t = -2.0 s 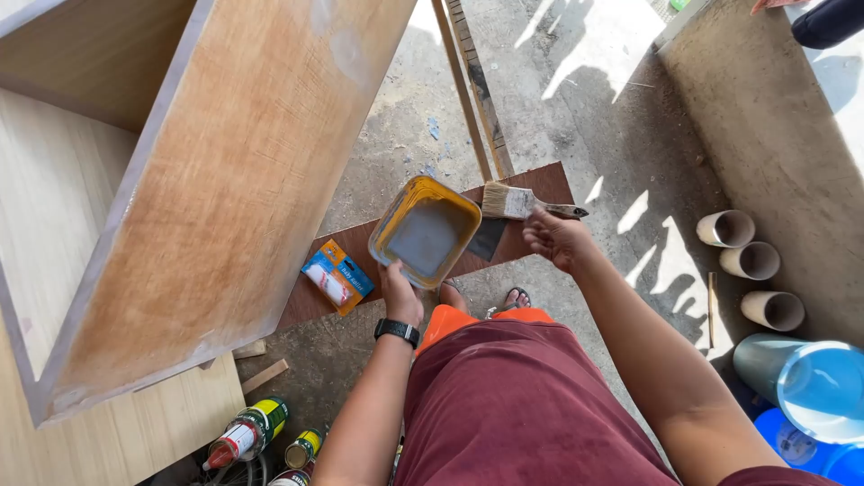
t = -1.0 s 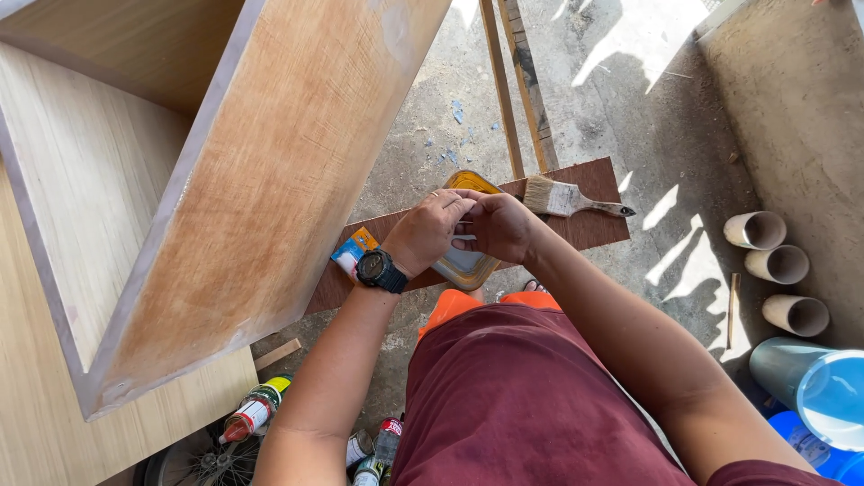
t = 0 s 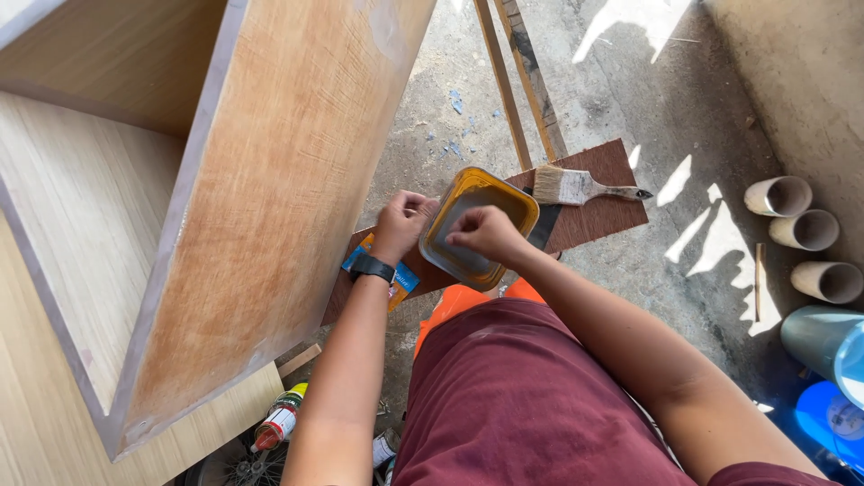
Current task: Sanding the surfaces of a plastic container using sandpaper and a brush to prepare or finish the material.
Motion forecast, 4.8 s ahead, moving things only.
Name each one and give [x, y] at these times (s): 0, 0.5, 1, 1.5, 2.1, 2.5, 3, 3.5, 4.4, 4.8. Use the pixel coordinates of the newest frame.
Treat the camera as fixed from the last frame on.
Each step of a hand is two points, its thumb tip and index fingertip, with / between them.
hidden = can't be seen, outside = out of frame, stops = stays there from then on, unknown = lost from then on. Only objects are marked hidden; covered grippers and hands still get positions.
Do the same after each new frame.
yellow-stained plastic container: [479, 227] [473, 208] [473, 212] [474, 212] [442, 194] [438, 209] [440, 211] [451, 208] stops
left hand: [439, 203]/[427, 200] [423, 212]/[424, 203] [427, 231]/[413, 204] [430, 230]/[416, 201] [432, 246]/[401, 203] [446, 265]/[407, 229] [439, 222]/[417, 185] [420, 201]/[414, 183] [408, 204]/[407, 187] [403, 198]/[404, 182]
right hand: [448, 241]/[450, 234] [450, 240]/[449, 238] [439, 246]/[446, 245] [436, 244]/[445, 239] [457, 196]/[458, 194] [494, 169]/[497, 174] [439, 248]/[442, 242] [433, 239]/[433, 243] [441, 226]/[447, 228] [450, 228]/[446, 223]

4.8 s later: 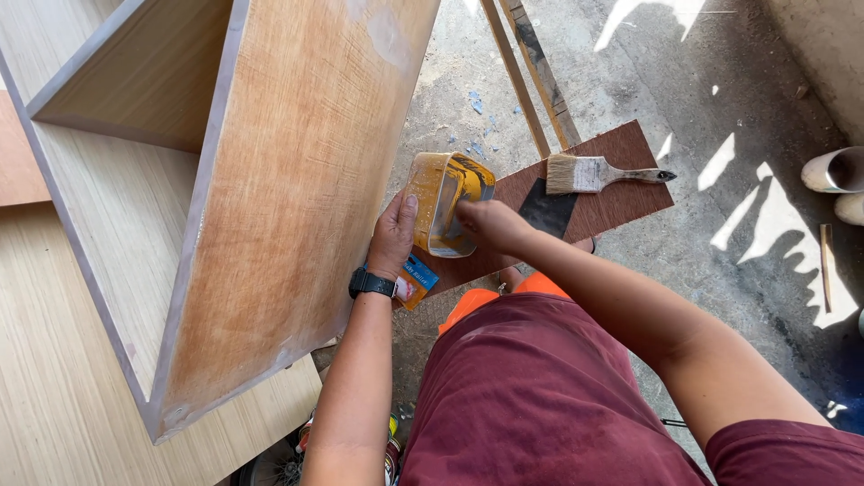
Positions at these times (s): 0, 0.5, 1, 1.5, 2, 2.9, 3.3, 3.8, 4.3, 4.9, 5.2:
right hand: [466, 226]/[461, 221] [446, 230]/[450, 228] [463, 201]/[462, 195] [507, 164]/[497, 153] [534, 108]/[525, 88] [444, 235]/[453, 234] [453, 237]/[459, 234] [444, 232]/[448, 232] [448, 230]/[452, 233] [498, 163]/[497, 164] [506, 113]/[538, 61]

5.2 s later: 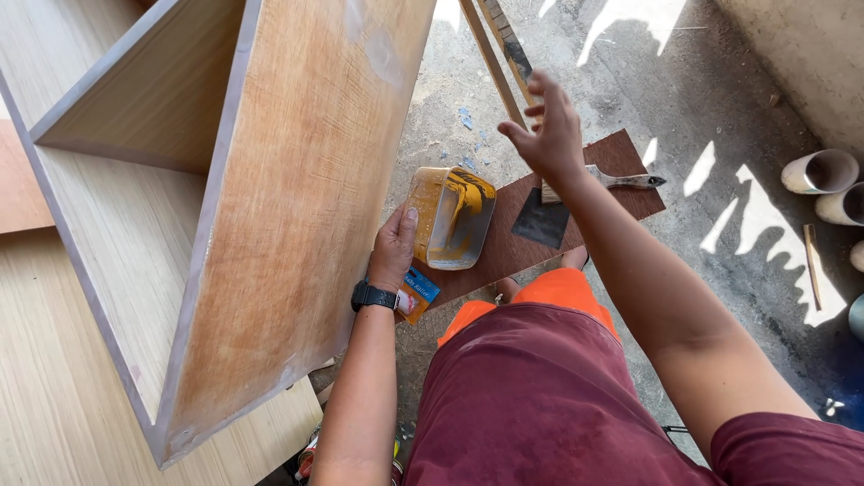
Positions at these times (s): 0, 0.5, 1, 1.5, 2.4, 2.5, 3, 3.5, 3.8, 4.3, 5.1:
right hand: [500, 128]/[529, 78] [457, 247]/[456, 251] [454, 242]/[459, 248] [449, 244]/[455, 248] [449, 245]/[454, 239] [450, 239]/[456, 237] [475, 217]/[482, 207] [523, 130]/[510, 137] [509, 146]/[506, 146] [530, 149]/[521, 159] [462, 246]/[460, 244]

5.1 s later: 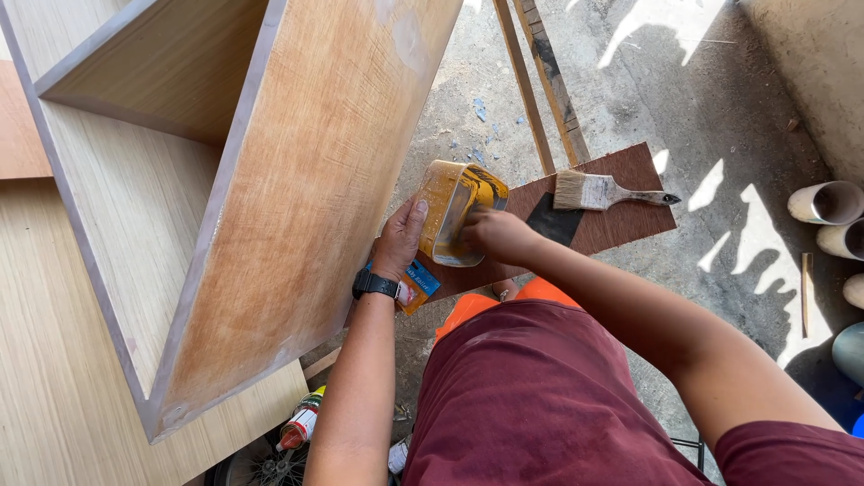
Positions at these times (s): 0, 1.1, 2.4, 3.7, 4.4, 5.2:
yellow-stained plastic container: [460, 212] [464, 209] [440, 255] [475, 224] [454, 228] [457, 222]
left hand: [421, 204]/[426, 189] [422, 196]/[427, 185] [573, 318]/[545, 324] [428, 245]/[421, 230] [461, 241]/[423, 189] [465, 237]/[431, 188]
right hand: [469, 243]/[467, 240] [451, 236]/[461, 234] [534, 136]/[532, 147] [522, 180]/[522, 172] [470, 273]/[479, 257] [454, 252]/[462, 241]

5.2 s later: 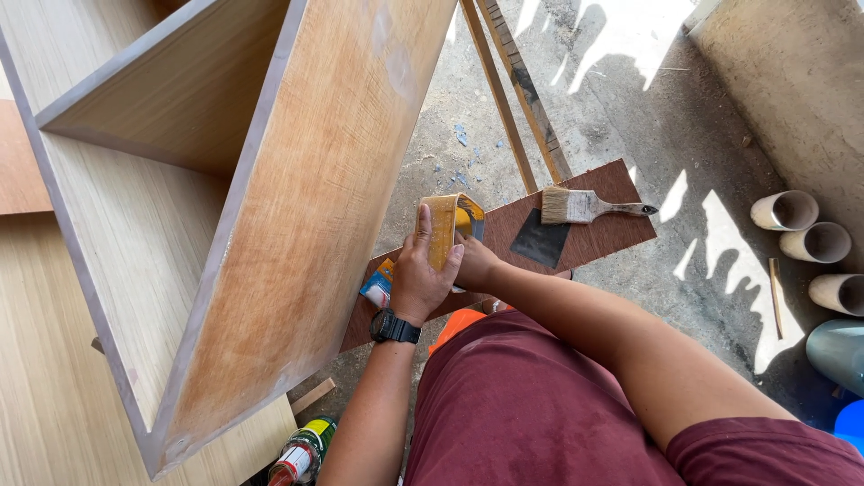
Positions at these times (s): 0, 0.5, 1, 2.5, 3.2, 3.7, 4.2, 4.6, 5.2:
left hand: [457, 248]/[422, 202] [456, 248]/[423, 201] [435, 240]/[399, 200] [457, 241]/[423, 197] [457, 242]/[424, 197] [448, 240]/[419, 193] [441, 238]/[415, 193] [442, 239]/[417, 192] [450, 238]/[422, 191]
right hand: [445, 266]/[452, 255] [447, 238]/[449, 231] [476, 215]/[475, 210] [454, 255]/[457, 253] [448, 254]/[451, 253] [450, 254]/[455, 254] [453, 255]/[457, 256] [450, 252]/[449, 250] [435, 254]/[440, 252]

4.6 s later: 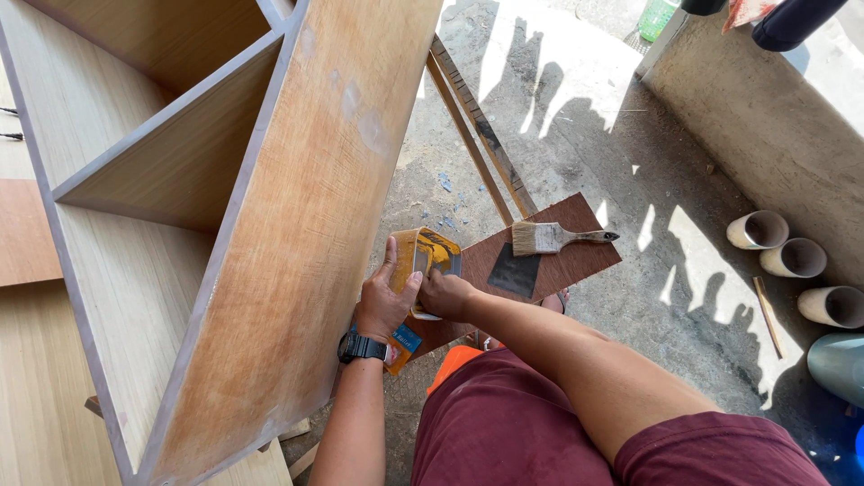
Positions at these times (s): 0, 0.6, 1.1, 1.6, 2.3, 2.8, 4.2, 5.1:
left hand: [417, 277]/[392, 236] [423, 276]/[396, 235] [420, 277]/[394, 235] [395, 273]/[370, 241] [399, 266]/[372, 235] [407, 281]/[382, 242] [424, 263]/[399, 225] [424, 272]/[399, 228]
right hand: [430, 291]/[430, 289] [418, 294]/[423, 292] [422, 290]/[427, 285] [435, 265]/[434, 254] [420, 299]/[424, 301] [439, 300]/[441, 300] [429, 288]/[426, 280] [471, 221]/[474, 221]

